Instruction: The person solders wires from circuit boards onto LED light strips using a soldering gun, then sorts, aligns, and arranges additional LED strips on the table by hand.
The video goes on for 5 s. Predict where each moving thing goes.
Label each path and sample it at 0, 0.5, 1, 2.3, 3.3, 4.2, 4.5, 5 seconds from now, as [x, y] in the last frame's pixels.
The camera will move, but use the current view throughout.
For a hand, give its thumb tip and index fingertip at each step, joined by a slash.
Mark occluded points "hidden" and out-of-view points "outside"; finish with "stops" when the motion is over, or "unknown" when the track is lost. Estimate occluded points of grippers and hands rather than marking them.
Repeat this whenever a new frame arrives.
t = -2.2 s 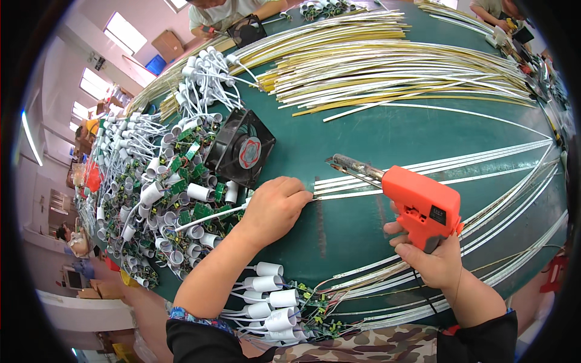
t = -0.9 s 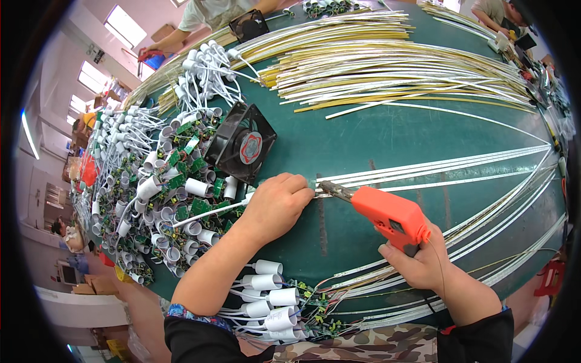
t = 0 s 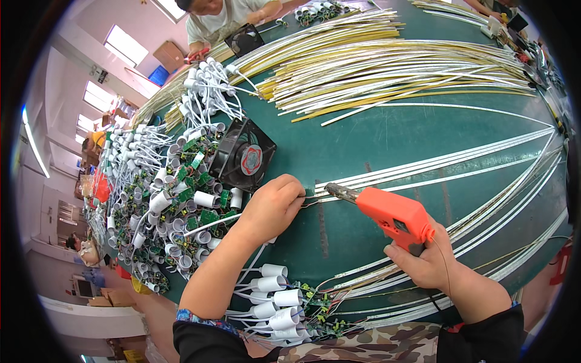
orange soldering gun: [392, 214] [396, 209] [392, 209] [381, 210] [393, 207] [399, 207] stops
white socket with circuit board and wires: [271, 238] [271, 235] [256, 203] [259, 202] stops
left hand: [300, 201]/[301, 194] [300, 208]/[307, 205] [306, 199]/[309, 195] [309, 197]/[307, 195] [309, 196]/[307, 195] [306, 198]/[305, 197] [308, 195]/[306, 184] [304, 192]/[308, 187]

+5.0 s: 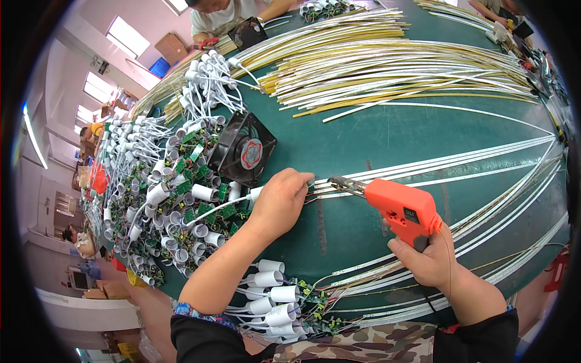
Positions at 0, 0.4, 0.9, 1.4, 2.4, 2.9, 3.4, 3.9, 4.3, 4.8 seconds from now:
orange soldering gun: [399, 206] [398, 206] [383, 209] [382, 211] [415, 200] [445, 201] [541, 194] [510, 182] [505, 179] [503, 180]
white socket with circuit board and wires: [257, 193] [259, 192] [260, 192] [260, 192] [258, 192] [287, 205] [265, 279] [270, 284] stops
white socket with circuit board and wires: hidden hidden hidden hidden hidden hidden hidden hidden [187, 234] [171, 231]
white LED strip: [449, 180] [449, 180] [449, 180] [449, 180] [449, 180] [464, 177] [454, 242] [424, 248] stops
white LED strip: [445, 167] [445, 167] [445, 167] [445, 167] [445, 167] [452, 165] [450, 219] hidden hidden hidden
left hand: [304, 188]/[307, 183] [303, 197]/[310, 193] [302, 200]/[310, 193] [302, 199]/[310, 193] [301, 199]/[310, 192] [298, 213]/[297, 187] [314, 316]/[336, 276] [207, 255]/[190, 232] [188, 237]/[178, 221] [168, 234]/[162, 208]

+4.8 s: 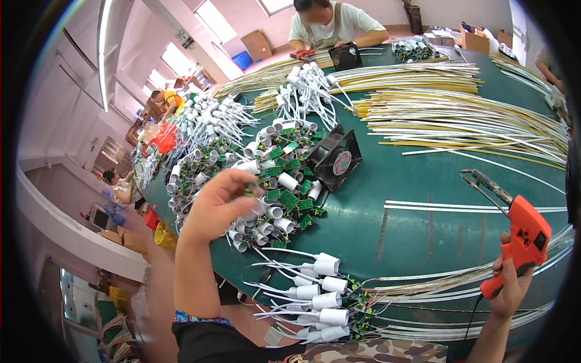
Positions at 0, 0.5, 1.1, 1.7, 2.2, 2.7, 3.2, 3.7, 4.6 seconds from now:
orange soldering gun: [526, 230] [464, 244] [442, 261] [475, 228] [492, 220] [489, 221] [492, 221] [504, 220] [444, 232]
white socket with circuit board and wires: [255, 203] [418, 285] [419, 285] [417, 293] [412, 279] [407, 265] [400, 254] [376, 209] [374, 209]
left hand: [251, 205]/[254, 182] [427, 250]/[441, 246] [437, 241]/[441, 244] [434, 267]/[446, 254] [440, 259]/[445, 248] [439, 241]/[437, 232] [431, 224]/[433, 223] [368, 213]/[375, 211] [365, 209]/[372, 208]
right hand: [509, 259]/[517, 233] [445, 265]/[488, 218] [437, 272]/[461, 235] [447, 257]/[452, 245] [463, 250]/[470, 228] [455, 257]/[466, 236] [459, 255]/[467, 240] [471, 252]/[477, 239] [431, 263]/[441, 237]

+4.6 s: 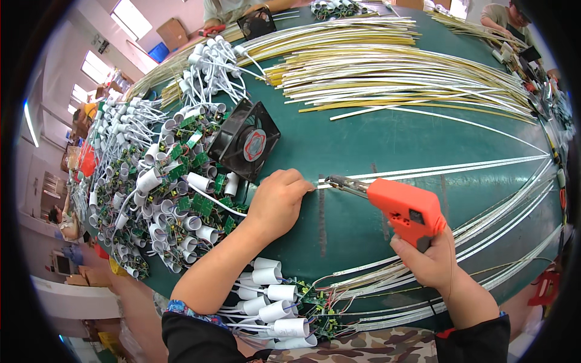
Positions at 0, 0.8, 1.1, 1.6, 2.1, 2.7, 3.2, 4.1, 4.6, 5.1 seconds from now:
orange soldering gun: [404, 206] [386, 213] [391, 210] [396, 210] [402, 208] [405, 206] [407, 202] [400, 207] [388, 211] [392, 210]
white socket with circuit board and wires: [311, 189] [313, 188] [313, 188] [310, 188] [296, 188] [311, 189] [310, 207] [314, 193] stops
left hand: [300, 191]/[308, 189] [302, 189]/[310, 189] [302, 190]/[309, 189] [303, 192]/[309, 187] [300, 193]/[299, 188] [304, 196]/[311, 190] [302, 209]/[309, 206] [309, 196]/[312, 193] stops
right hand: [396, 244]/[401, 212] [384, 246]/[391, 209] [388, 246]/[394, 210] [392, 247]/[400, 207] [394, 245]/[401, 210] [395, 241]/[403, 206] [398, 239]/[406, 206] [392, 242]/[400, 205] [385, 244]/[392, 205] [386, 245]/[393, 206]

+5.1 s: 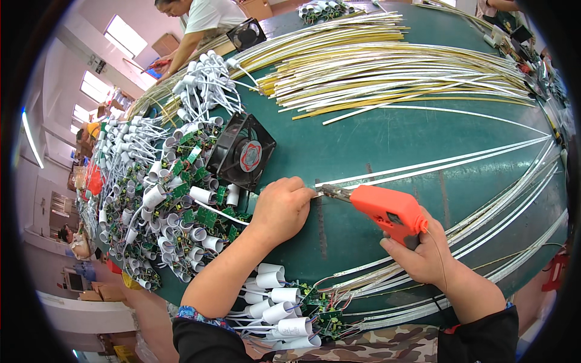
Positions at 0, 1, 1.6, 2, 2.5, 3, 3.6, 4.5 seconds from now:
orange soldering gun: [388, 210] [421, 200] [401, 207] [391, 210] [384, 213] [397, 209] [426, 204] [482, 177]
white socket with circuit board and wires: [314, 195] [312, 196] [314, 196] [318, 193] [316, 194] [316, 195] [298, 197] [294, 319]
white LED strip: [447, 166] [449, 165] [448, 166] [446, 166] [445, 167] [447, 167] [455, 165] [422, 244]
left hand: [305, 199]/[310, 195] [307, 198]/[310, 195] [309, 200]/[312, 195] [307, 200]/[315, 195] [306, 199]/[314, 196] [306, 200]/[314, 196] [296, 209]/[297, 194] [173, 239]/[165, 229]
right hand: [384, 245]/[389, 206] [411, 243]/[418, 210] [395, 243]/[403, 204] [387, 244]/[393, 204] [384, 248]/[390, 207] [394, 249]/[399, 210] [416, 246]/[424, 212] [469, 215]/[474, 179]

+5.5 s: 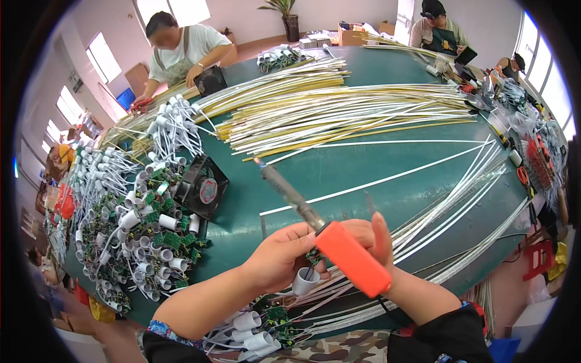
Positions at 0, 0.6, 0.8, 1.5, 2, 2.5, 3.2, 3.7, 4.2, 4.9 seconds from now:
orange soldering gun: [347, 252] [394, 194] [353, 236] [359, 211] [364, 198] [356, 205] [368, 208] [378, 201] [339, 204] [323, 214]
white socket with circuit board and wires: [306, 280] [310, 273] [311, 269] [306, 270] [308, 251] [310, 275] [271, 236] [250, 213] [258, 215] [262, 213]
left hand: [313, 231]/[329, 236] [314, 229]/[324, 234] [317, 223]/[319, 231] [322, 243]/[320, 244] [320, 254]/[316, 240] [327, 252]/[321, 244] [300, 238]/[298, 231] [246, 218]/[248, 213] [252, 217]/[253, 213] [253, 217]/[255, 215]
right hand: [333, 259]/[343, 225] [350, 232]/[362, 219] [326, 261]/[355, 222] [337, 242]/[355, 203] [344, 232]/[359, 203] [334, 243]/[338, 226] [342, 242]/[346, 230] [350, 235]/[353, 223] [332, 240]/[329, 213] [322, 246]/[318, 227]

